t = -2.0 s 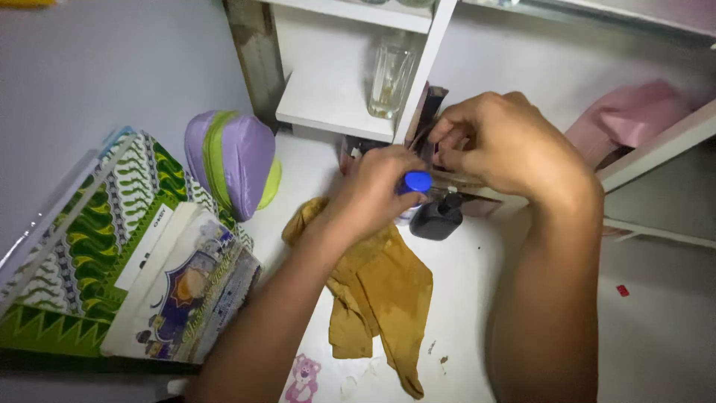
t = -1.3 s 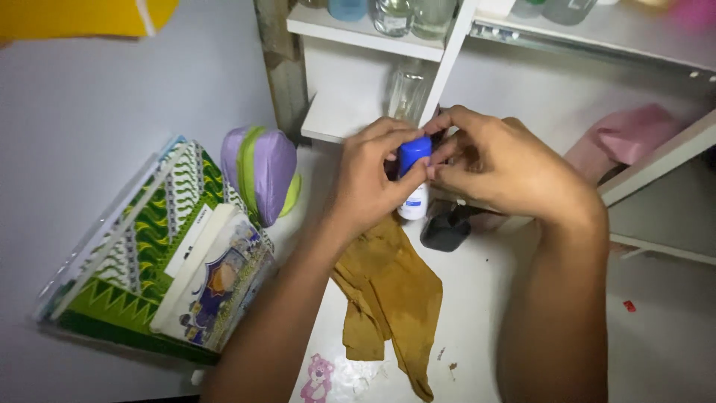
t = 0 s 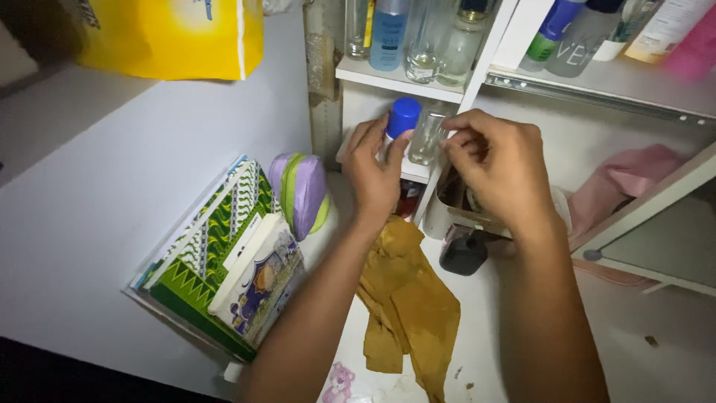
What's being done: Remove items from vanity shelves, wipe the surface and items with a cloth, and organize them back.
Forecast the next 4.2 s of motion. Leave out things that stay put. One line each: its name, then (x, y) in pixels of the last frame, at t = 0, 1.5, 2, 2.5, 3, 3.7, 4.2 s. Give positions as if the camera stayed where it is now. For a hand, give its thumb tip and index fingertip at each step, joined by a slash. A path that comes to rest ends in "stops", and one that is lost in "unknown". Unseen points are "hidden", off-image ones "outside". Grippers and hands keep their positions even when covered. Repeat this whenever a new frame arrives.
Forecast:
white deodorant bottle with blue cap: (399, 128) (413, 114) stops
black Kahf perfume bottle: (463, 253) (463, 253) (477, 253) (462, 235) (433, 170) (409, 144) (396, 130)
left hand: (407, 135)/(388, 111) (448, 222)/(448, 216) (471, 262)/(479, 231) (455, 231)/(449, 211) (432, 168)/(424, 146) (408, 174)/(390, 120) (391, 160)/(375, 112)
right hand: (450, 144)/(450, 125) (487, 189)/(479, 182) (494, 212)/(487, 200) (470, 238)/(471, 201) (447, 177)/(466, 172) (413, 157)/(434, 144) (395, 148)/(410, 132)

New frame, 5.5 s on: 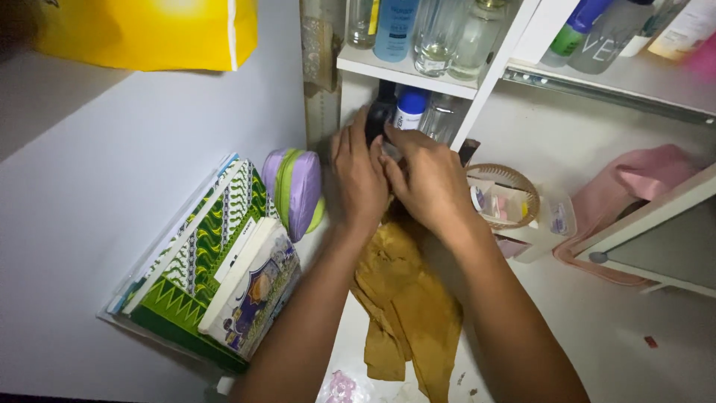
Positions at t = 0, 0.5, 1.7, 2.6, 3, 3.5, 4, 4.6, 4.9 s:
black Kahf perfume bottle: (379, 115) (373, 101) stops
small square clear glass perfume bottle: (472, 254) (472, 254) (472, 254) (472, 254) (481, 250) (480, 256) (480, 248) (441, 192) (416, 159)
left hand: (376, 137)/(363, 106) (359, 137)/(348, 120) (363, 148)/(363, 120) (470, 232)/(474, 226) (468, 243)/(471, 236) (474, 254)/(480, 230) (480, 245)/(482, 222) (451, 218)/(428, 168) (420, 186)/(395, 139)
right hand: (389, 162)/(388, 126) (379, 164)/(376, 133) (401, 164)/(391, 156) (507, 250)/(507, 240) (497, 263)/(502, 238) (493, 264)/(506, 238) (499, 257)/(503, 224) (458, 194)/(471, 160) (424, 164)/(436, 129)

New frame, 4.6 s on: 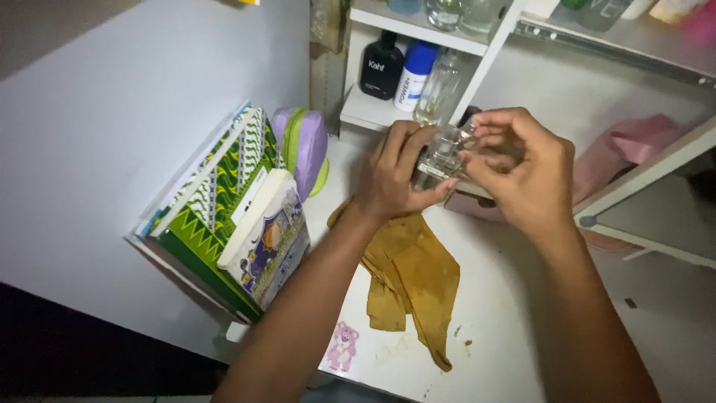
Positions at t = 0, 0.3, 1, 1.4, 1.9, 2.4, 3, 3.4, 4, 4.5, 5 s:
small square clear glass perfume bottle: (444, 154) (422, 121) (391, 90) (389, 87) (392, 85) (400, 92) stops
left hand: (453, 181)/(433, 127) (423, 148)/(402, 98) (390, 117)/(367, 73) (391, 113)/(367, 69) (385, 111)/(369, 74) (386, 112)/(378, 80) (387, 108)/(378, 75) (390, 112)/(374, 80) (376, 111)/(373, 85) (410, 133)/(417, 120) (432, 178)/(436, 162)
right hand: (463, 153)/(477, 119) (431, 122)/(444, 86) (397, 82)/(412, 51) (398, 76)/(404, 63) (403, 86)/(403, 66) (406, 94)/(411, 70) (422, 101)/(422, 88) (431, 101)/(425, 96) (406, 125)/(400, 99) (430, 151)/(418, 128) (457, 175)/(459, 175)

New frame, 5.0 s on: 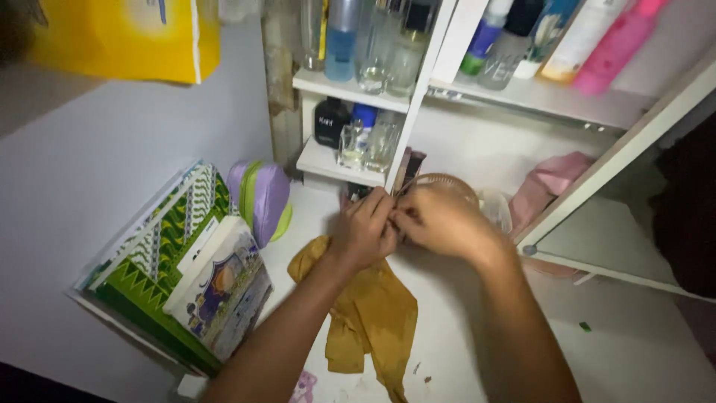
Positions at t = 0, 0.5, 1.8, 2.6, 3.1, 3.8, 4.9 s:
mustard yellow cloth: (369, 311) (382, 325) (447, 371) (406, 313) (391, 296) (441, 359) (527, 363)
left hand: (386, 223)/(388, 208) (366, 300)/(357, 264) outside/(341, 400) (356, 362)/(347, 316) (356, 364)/(345, 315) (396, 359)/(377, 304) (384, 342)/(370, 306)
right hand: (403, 220)/(407, 219) (368, 283)/(358, 259) outside/(460, 364) (379, 335)/(395, 293) (385, 301)/(398, 264) (427, 367)/(448, 333) (517, 367)/(534, 341)

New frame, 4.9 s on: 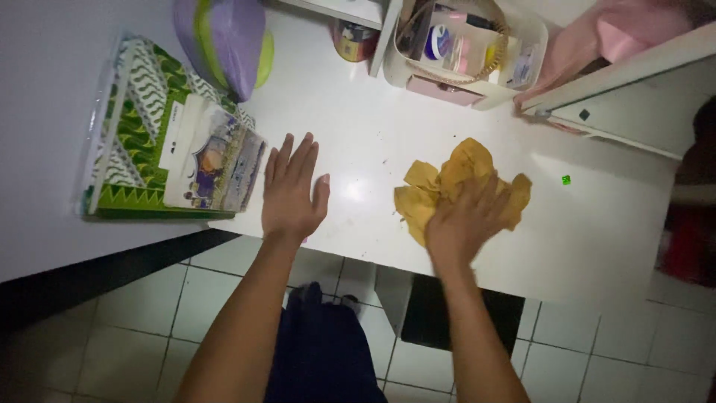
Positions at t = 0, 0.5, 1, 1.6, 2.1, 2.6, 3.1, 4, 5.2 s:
mustard yellow cloth: (456, 190) (380, 178) (376, 193) (353, 215) (353, 215) (353, 215) (353, 215) (353, 215) (330, 224)
tall clear glass bottle with silver cap: hidden hidden hidden hidden hidden hidden hidden outside (242, 214)
left hand: (323, 177)/(312, 144) (329, 190)/(315, 143) (327, 212)/(307, 161) (269, 183)/(244, 103) unknown
right hand: (442, 196)/(465, 175) (357, 189)/(379, 157) (358, 199)/(383, 165) (259, 193)/(297, 120) unknown

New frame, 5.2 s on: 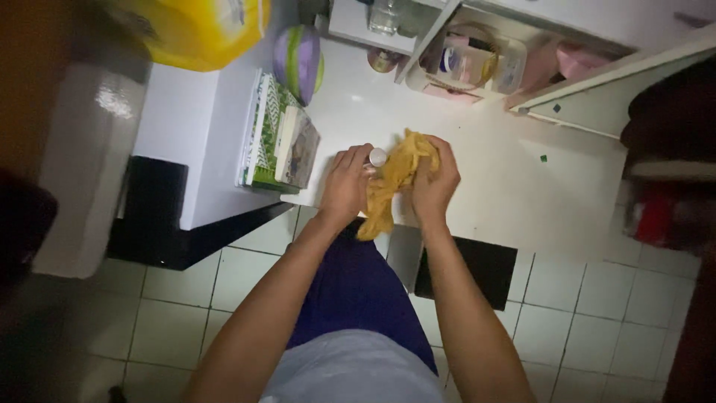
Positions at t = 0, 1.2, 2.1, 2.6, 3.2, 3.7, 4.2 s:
mustard yellow cloth: (394, 179) (397, 197) (403, 226) stops
tall clear glass bottle with silver cap: (374, 163) (361, 171) (356, 181) stops
left hand: (367, 175)/(370, 147) (366, 173)/(362, 152) (371, 166)/(354, 123) (393, 42)/outside outside (363, 13)/outside (373, 47)/outside
right hand: (422, 154)/(422, 141) (429, 163)/(437, 146) (394, 152)/(408, 123) (400, 40)/outside outside outside (376, 7)/outside

